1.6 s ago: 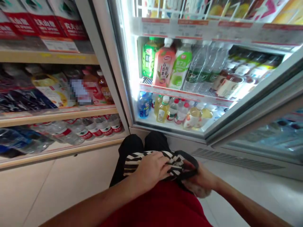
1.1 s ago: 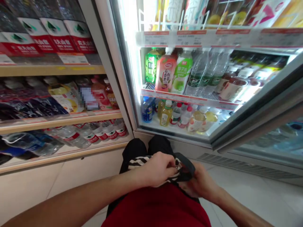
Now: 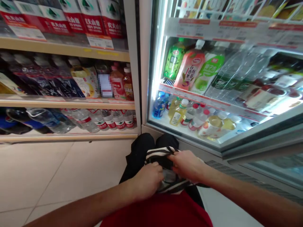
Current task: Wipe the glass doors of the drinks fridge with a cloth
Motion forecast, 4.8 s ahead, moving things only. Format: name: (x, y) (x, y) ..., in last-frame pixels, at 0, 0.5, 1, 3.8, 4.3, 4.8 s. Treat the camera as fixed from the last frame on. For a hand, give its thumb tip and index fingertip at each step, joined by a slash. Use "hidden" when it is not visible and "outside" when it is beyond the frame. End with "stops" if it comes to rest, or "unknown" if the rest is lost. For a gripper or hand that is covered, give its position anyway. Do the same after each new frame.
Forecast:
black-and-white striped bag: (167, 172) (171, 167) (172, 168) hidden (170, 171) (169, 168)
black power bank: hidden hidden (163, 160) hidden hidden (169, 170)
stained beige cloth: hidden hidden hidden hidden (254, 207) (203, 185)
left hand: (160, 181)/(161, 184) (160, 180)/(163, 180) (158, 176)/(156, 149) unknown
right hand: (174, 165)/(170, 161) (167, 172)/(168, 158) (170, 165)/(173, 162) unknown

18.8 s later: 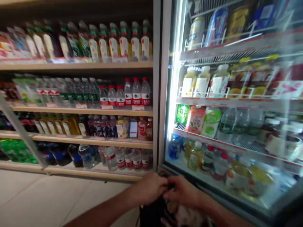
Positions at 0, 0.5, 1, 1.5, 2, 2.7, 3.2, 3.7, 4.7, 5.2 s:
black-and-white striped bag: (159, 208) outside (187, 226) (186, 221) (131, 202) stops
black power bank: hidden hidden hidden (170, 203) (161, 203) (173, 202) (178, 212) (176, 213) (155, 178) (152, 176)
black charging cable: hidden hidden (229, 219) (209, 181) (184, 224) (199, 206) (135, 212) (134, 221) (165, 173) (124, 215)
stained beige cloth: (185, 216) (204, 226) outside (224, 214) outside outside outside (209, 207) (171, 199) (162, 198)
left hand: (172, 191)/(173, 192) (190, 200)/(184, 201) unknown

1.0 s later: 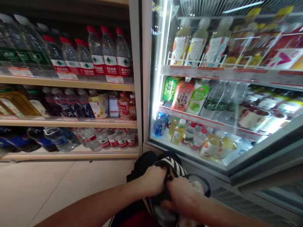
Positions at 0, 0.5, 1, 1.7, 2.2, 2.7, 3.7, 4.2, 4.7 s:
black-and-white striped bag: (166, 186) (165, 183) (116, 176) stops
black power bank: hidden (150, 178) (140, 179) (153, 175) (158, 182) (156, 183) (135, 157) (131, 155) (130, 159)
black charging cable: (201, 181) (189, 155) (162, 193) (177, 178) (112, 190) (112, 197) (147, 151) (96, 198) (96, 202)
stained beige cloth: (194, 195) (199, 181) (185, 200) (194, 207) (194, 194) (186, 175) (150, 175) (141, 174) (134, 177)
right hand: (167, 201)/(170, 194) (174, 175)/(165, 165) (169, 198)/(163, 201) (176, 181)/(169, 182) (168, 177)/(169, 180) (165, 181)/(167, 182) (141, 153)/(148, 165) (135, 154)/(140, 162) (130, 158)/(125, 169)

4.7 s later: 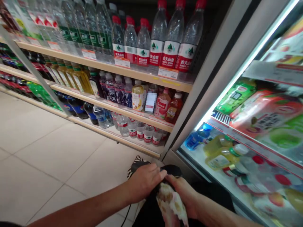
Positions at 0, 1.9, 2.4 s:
black-and-white striped bag: (135, 166) hidden outside
black power bank: (166, 175) (200, 218) (188, 216)
black charging cable: (127, 214) (122, 202) (139, 185)
stained beige cloth: (170, 205) hidden outside
right hand: (165, 173)/(161, 188) outside/(199, 218) outside/(185, 226)

